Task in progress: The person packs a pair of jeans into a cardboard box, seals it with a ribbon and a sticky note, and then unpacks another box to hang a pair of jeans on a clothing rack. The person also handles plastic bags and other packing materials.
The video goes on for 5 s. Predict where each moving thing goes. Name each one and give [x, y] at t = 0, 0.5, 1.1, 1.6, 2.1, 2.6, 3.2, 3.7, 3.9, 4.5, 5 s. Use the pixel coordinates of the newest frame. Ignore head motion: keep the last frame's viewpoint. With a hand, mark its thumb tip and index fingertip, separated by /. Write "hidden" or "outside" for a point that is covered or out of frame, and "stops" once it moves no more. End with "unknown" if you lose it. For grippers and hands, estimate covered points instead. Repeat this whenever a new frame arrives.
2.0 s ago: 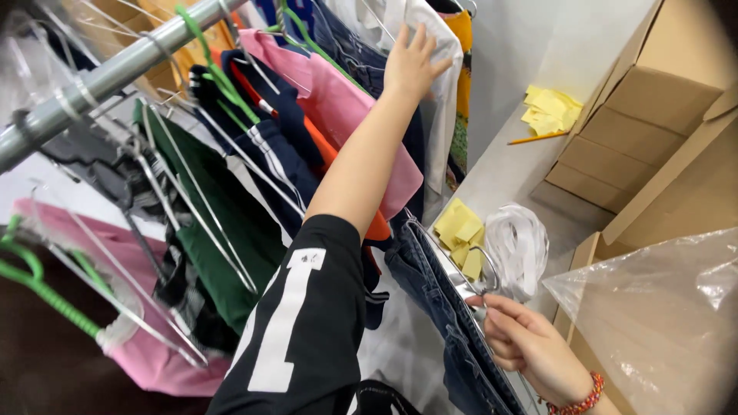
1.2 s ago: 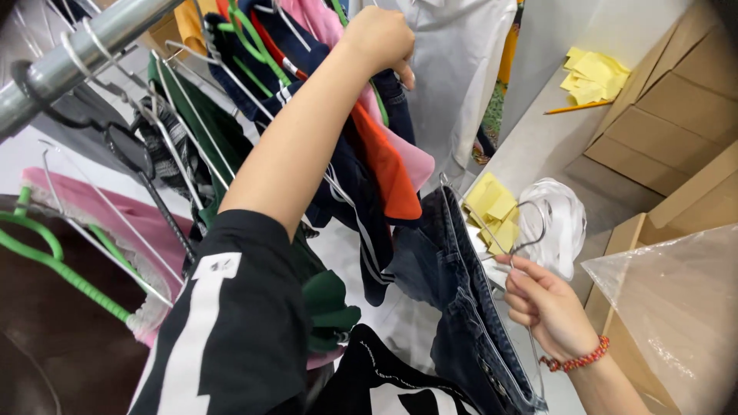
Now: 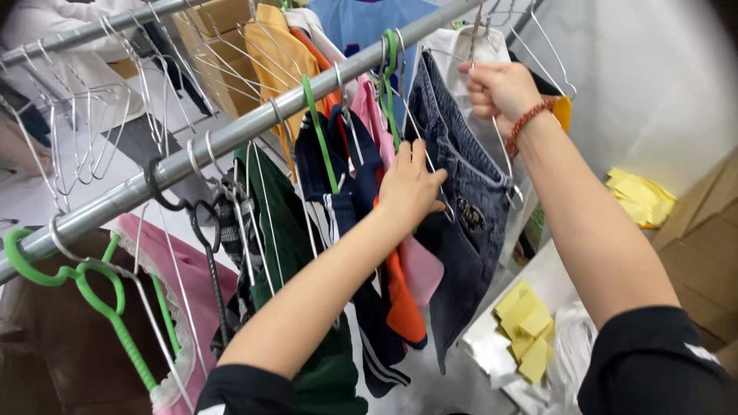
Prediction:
faded denim shorts on wire hanger: [464, 202] [463, 159] [486, 221] stops
empty green plastic hanger: [391, 104] [393, 118] [405, 126] [434, 140] [436, 141] [465, 163] stops
dark blue jeans on hanger: [444, 254] [447, 219] [462, 239] [457, 228] stops
pink shirt on hanger: [398, 213] [405, 191] [406, 185] [410, 194] outside stops
left hand: [444, 209]/[439, 175] [457, 200]/[453, 158] [457, 194]/[454, 147] [422, 185]/[415, 161] [472, 271]/[474, 239] outside outside outside outside outside outside
right hand: [468, 76]/[459, 69] [461, 65]/[473, 37] [444, 99]/[437, 100] [428, 117]/[427, 132] [458, 204]/[465, 204] outside outside outside outside outside outside

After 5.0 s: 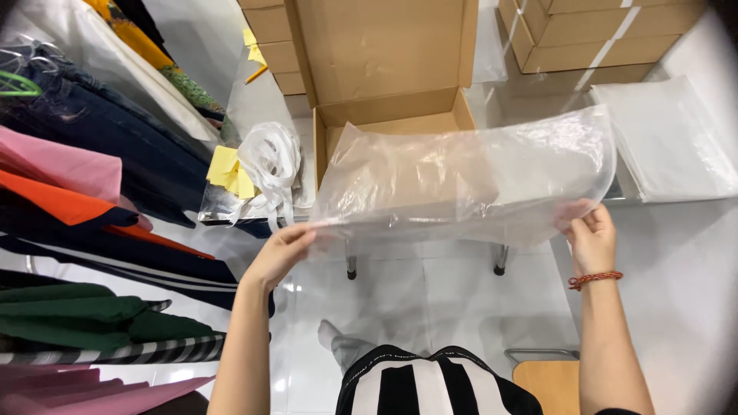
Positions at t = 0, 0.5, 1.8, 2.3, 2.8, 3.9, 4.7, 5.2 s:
clear plastic zip bag: [461, 179] [423, 230] [434, 249] [397, 239] [365, 272] [465, 254] [452, 213] [440, 206]
left hand: [316, 235]/[327, 227] [310, 236]/[315, 240] [437, 222]/[428, 199] [292, 188]/[297, 185] [251, 240]/[255, 241] [357, 233]/[348, 236] [363, 233]/[353, 205] [364, 235]/[371, 229]
right hand: [571, 222]/[575, 206] [543, 191]/[538, 193] [472, 216]/[467, 210] [503, 233]/[500, 229] [457, 205]/[456, 206] [583, 156]/[574, 168] [546, 141]/[539, 155] [553, 122]/[549, 142]

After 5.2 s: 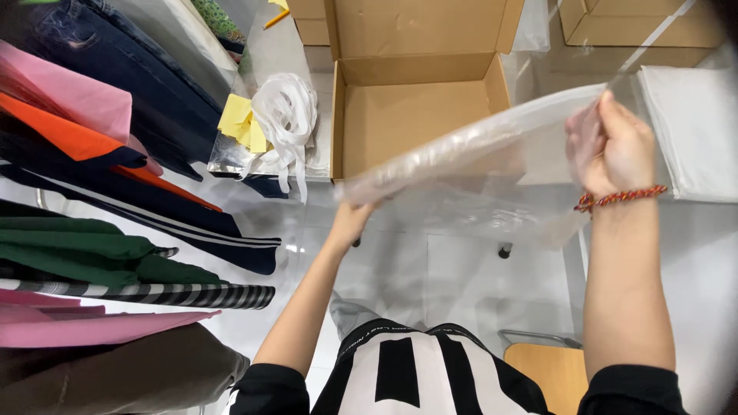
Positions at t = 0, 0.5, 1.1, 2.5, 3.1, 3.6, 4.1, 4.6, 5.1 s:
clear plastic zip bag: [473, 173] [411, 189] [397, 185] [493, 203] [630, 179] [675, 158] [683, 153] [697, 139] [686, 145]
left hand: [380, 200]/[387, 195] [320, 156]/[328, 161] [322, 207]/[326, 204] [413, 156]/[411, 132] [613, 100]/[628, 74] [671, 86]/[664, 87] [684, 91]/[680, 87] outside [729, 145]/outside
right hand: [604, 96]/[596, 118] [557, 97]/[557, 97] [469, 154]/[475, 152] [589, 213]/[607, 181] [697, 256]/[686, 252] outside outside [715, 156]/outside [698, 162]/[720, 152]

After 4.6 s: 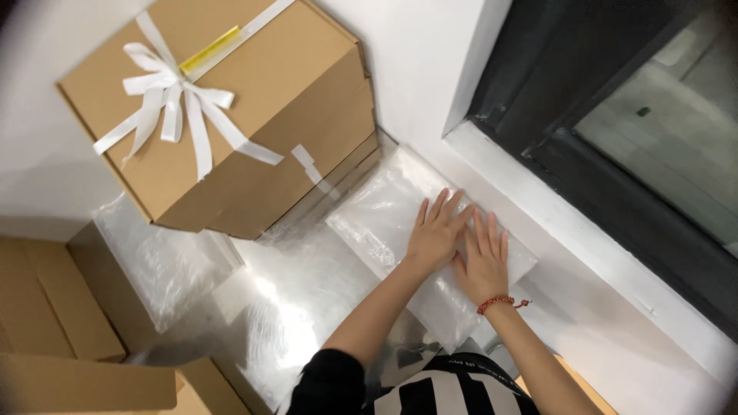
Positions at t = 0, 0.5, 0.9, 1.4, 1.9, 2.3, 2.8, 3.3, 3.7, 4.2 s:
clear plastic zip bag: [429, 244] [429, 240] [434, 237] [439, 236] [440, 236] [440, 242] [436, 249] [436, 259] [436, 264] [428, 247]
left hand: [462, 231]/[472, 209] [457, 228]/[464, 204] [454, 220]/[459, 197] [435, 202]/[436, 180] [418, 189]/[416, 168] [362, 199]/[349, 176] [454, 253]/[459, 229] [410, 232]/[397, 206] [407, 233]/[391, 206] [404, 234]/[389, 207]
right hand: [454, 252]/[460, 222] [449, 253]/[457, 225] [440, 257]/[459, 224] [440, 257]/[459, 224] [441, 257]/[460, 224] [442, 258]/[462, 225] [453, 282]/[456, 248] [422, 305]/[453, 260] [433, 257]/[442, 224] [398, 214]/[392, 185]

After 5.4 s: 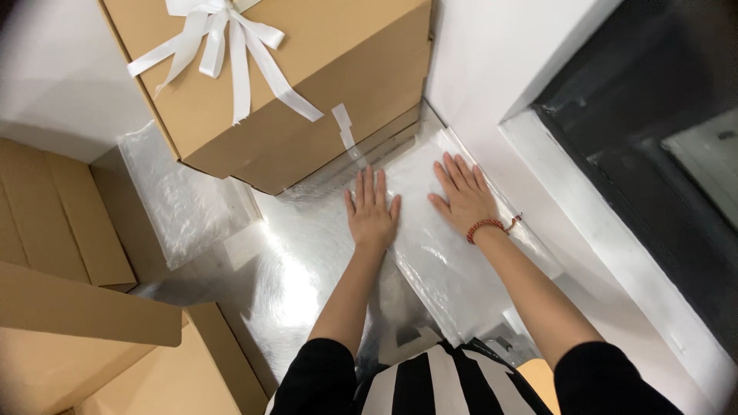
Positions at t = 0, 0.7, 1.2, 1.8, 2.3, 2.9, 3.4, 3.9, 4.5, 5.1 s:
clear plastic zip bag: [455, 236] [451, 244] [449, 253] outside stops
cardboard box with hinged lid: [144, 363] [144, 363] [144, 363] [144, 363] [193, 341] [212, 306] [236, 290] [195, 299] [170, 305] [176, 302]
left hand: [399, 196]/[381, 172] [478, 264]/[479, 235] [457, 324]/[438, 274] outside outside outside outside outside outside outside
right hand: [428, 197]/[434, 165] [478, 262]/[483, 229] [479, 254]/[488, 228] [238, 311]/[234, 284] [95, 250]/[131, 250] [129, 326]/[73, 303] [329, 331]/[293, 320] [231, 332]/[224, 307] [102, 333]/[108, 267] [90, 349]/[57, 300]

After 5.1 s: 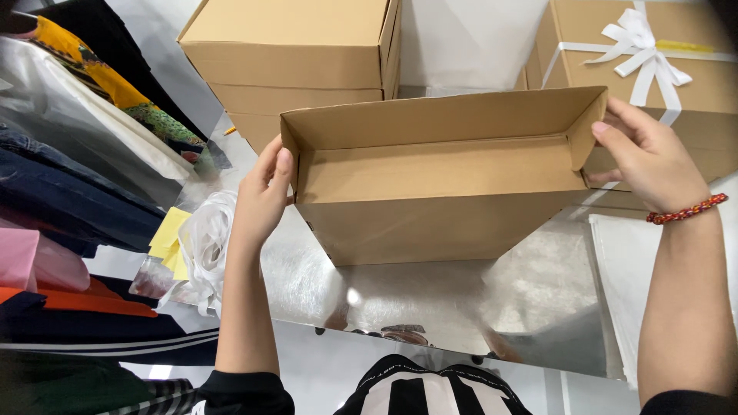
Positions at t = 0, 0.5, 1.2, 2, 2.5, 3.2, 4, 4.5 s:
cardboard box with hinged lid: [438, 184] [435, 189] [438, 203] [542, 234] [387, 93] outside stops
left hand: [287, 150]/[296, 132] [283, 164]/[294, 145] [307, 200]/[309, 177] [332, 256]/[355, 229] [166, 162]/[175, 141] [251, 82]/[233, 34] [285, 120]/[263, 75] [418, 168]/[404, 141]
right hand: [598, 126]/[579, 97] [608, 139]/[587, 108] [583, 179]/[579, 182] [725, 316]/outside [504, 210]/[586, 156] [333, 82]/[325, 38] [381, 167]/[390, 133] [522, 218]/[526, 203]

